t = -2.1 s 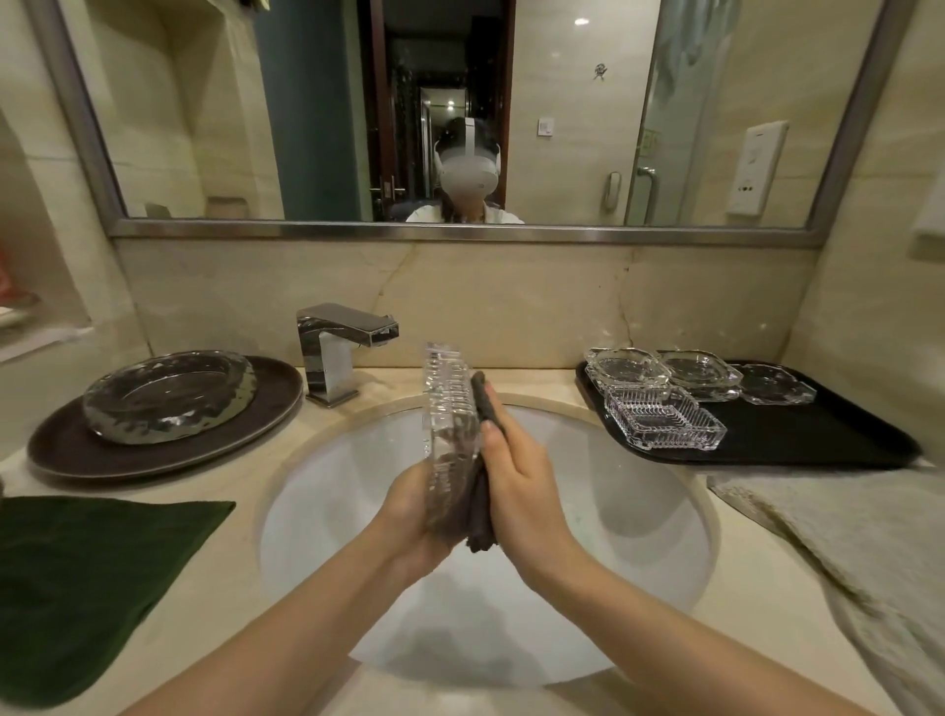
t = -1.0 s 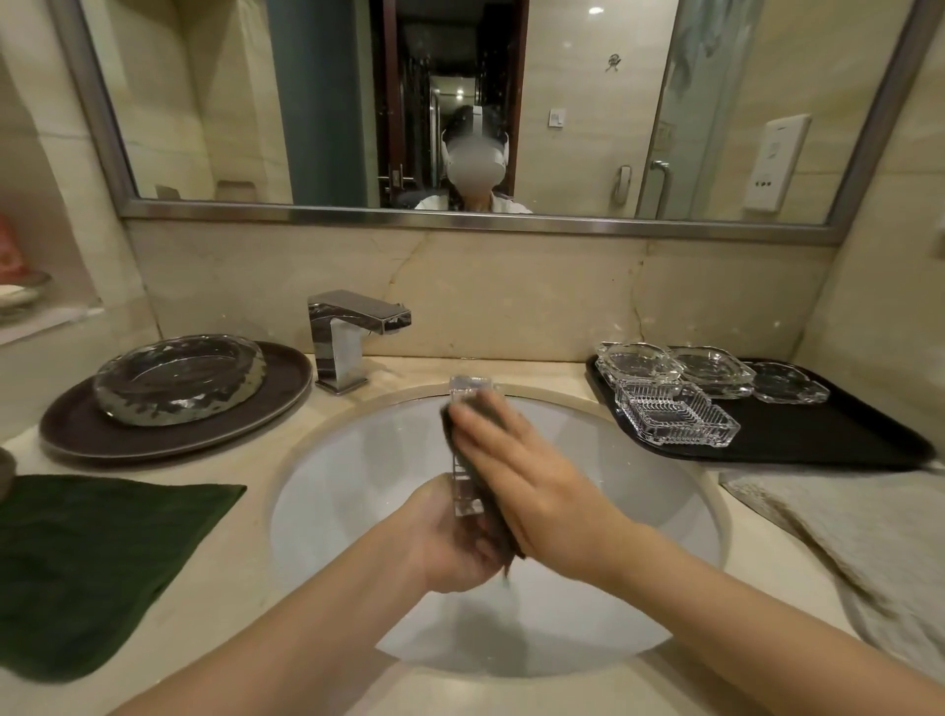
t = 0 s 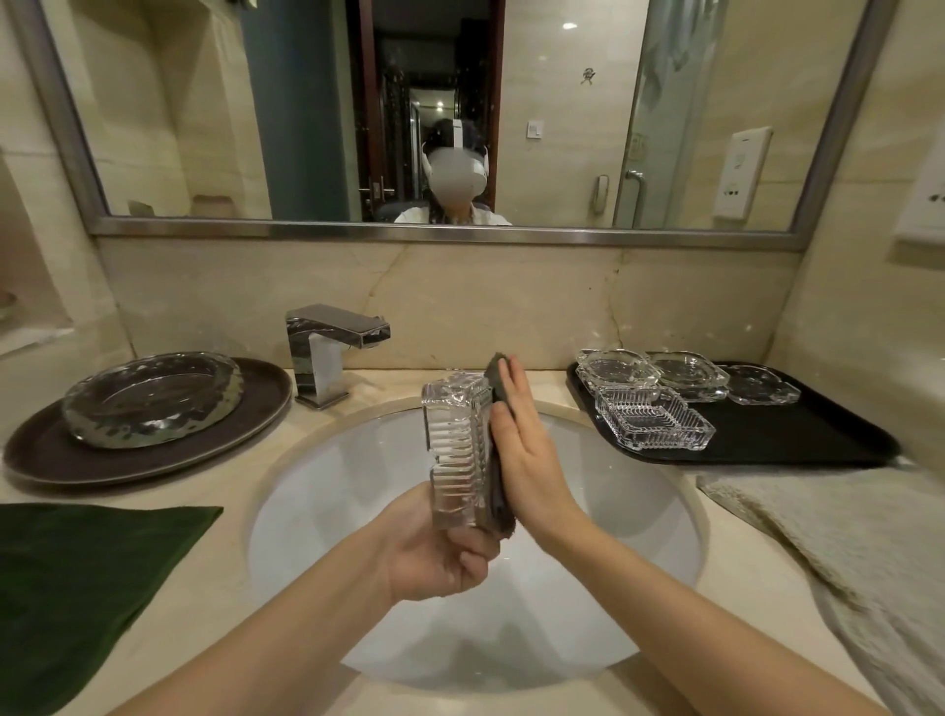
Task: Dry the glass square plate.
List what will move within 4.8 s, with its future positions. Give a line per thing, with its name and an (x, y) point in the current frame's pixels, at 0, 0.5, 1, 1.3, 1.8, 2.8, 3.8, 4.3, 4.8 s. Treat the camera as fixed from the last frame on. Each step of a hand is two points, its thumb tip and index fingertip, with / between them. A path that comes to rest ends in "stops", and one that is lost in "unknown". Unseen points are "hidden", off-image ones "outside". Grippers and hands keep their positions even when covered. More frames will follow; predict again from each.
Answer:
square ribbed glass plate: (458, 450) (415, 436) (485, 444) (485, 484) (450, 436) (474, 430) (480, 437) (615, 391) (788, 371)
dark gray cloth: (499, 450) (465, 506) (546, 501) (561, 497) (499, 502) (512, 481) (541, 510) (707, 495) (925, 428)
left hand: (485, 491)/(483, 501) (424, 456)/(442, 457) (460, 436)/(450, 442) (461, 449)/(471, 459) (413, 432)/(429, 435) (435, 420)/(447, 439) (438, 406)/(446, 415) (582, 390)/(583, 391) (747, 355)/(718, 374)
right hand: (488, 400)/(491, 354) (446, 410)/(413, 434) (519, 455)/(518, 452) (511, 449)/(504, 448) (505, 430)/(480, 443) (466, 488)/(433, 477) (551, 462)/(518, 463) (645, 394)/(685, 418) (811, 363)/(846, 375)

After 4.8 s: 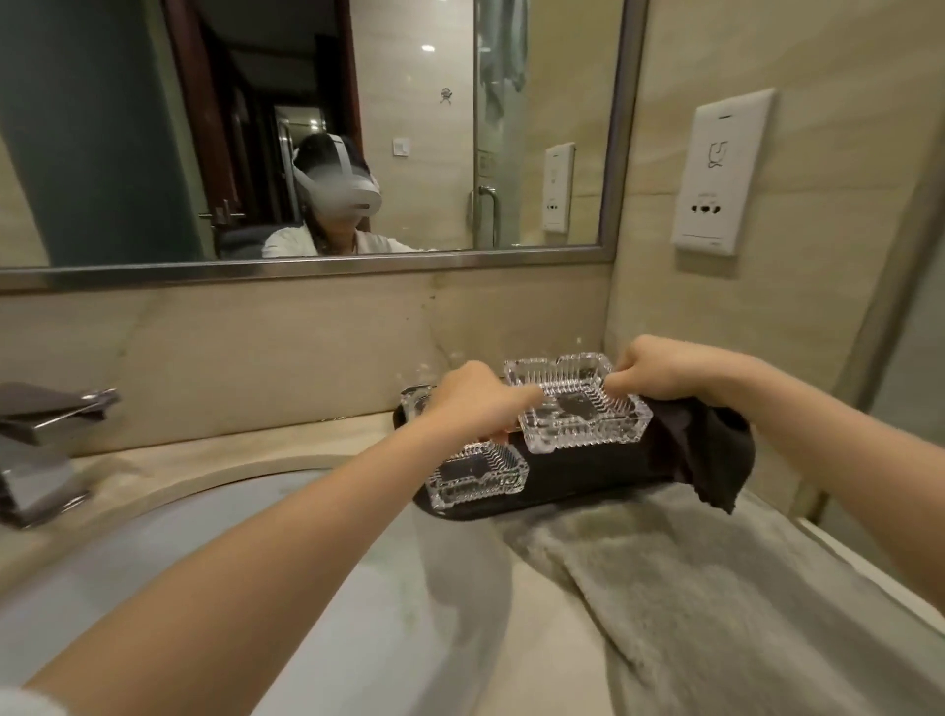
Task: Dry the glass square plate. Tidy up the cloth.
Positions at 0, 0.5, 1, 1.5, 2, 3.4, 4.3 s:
square ribbed glass plate: (576, 402) (573, 442) (558, 448) (557, 457) stops
dark gray cloth: (703, 446) (676, 467) (668, 469) (553, 419) (324, 554) (253, 613) (220, 582)
left hand: (540, 387)/(515, 411) (537, 419)/(511, 429) (529, 426)/(503, 427) (567, 413)/(550, 385) (317, 521)/(331, 489) (201, 592)/(230, 593) (155, 487)/(212, 518)
right hand: (603, 387)/(632, 397) (592, 425)/(613, 435) (581, 418)/(600, 432) (548, 343)/(530, 327) (368, 514)/(346, 490) (355, 535)/(295, 532) (205, 530)/(195, 540)

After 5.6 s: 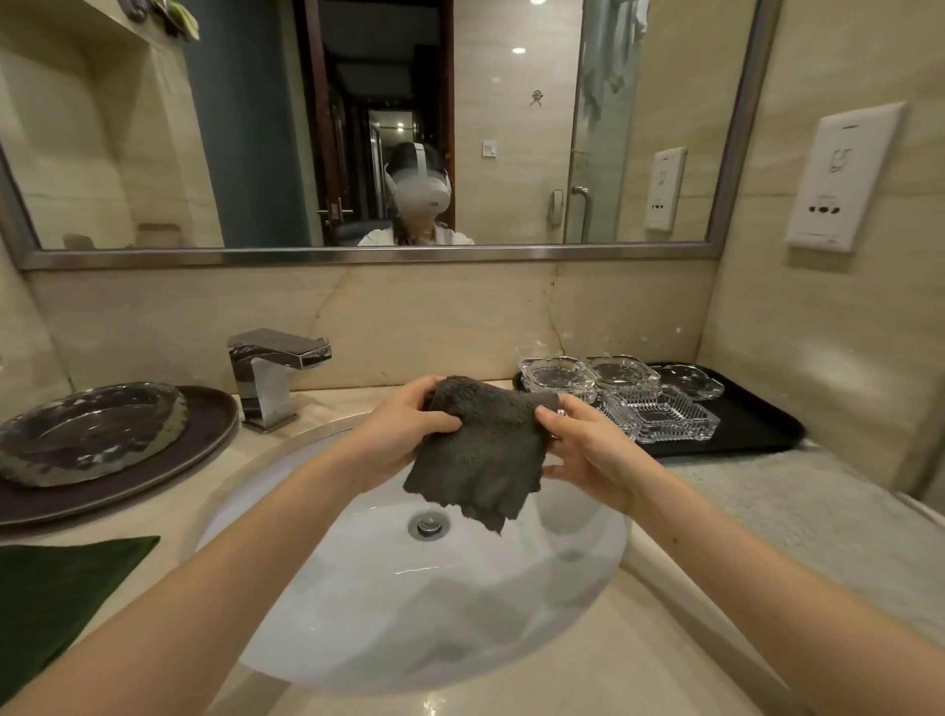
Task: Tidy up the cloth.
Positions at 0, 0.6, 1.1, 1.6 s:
dark gray cloth: (481, 447) (733, 468) (721, 501) (707, 501)
left hand: (457, 424)/(473, 393) (685, 462)/(668, 439) (690, 495)/(657, 460) (709, 520)/(665, 457)
right hand: (528, 416)/(525, 409) (762, 437)/(745, 417) (754, 488)/(724, 464) (704, 499)/(700, 459)

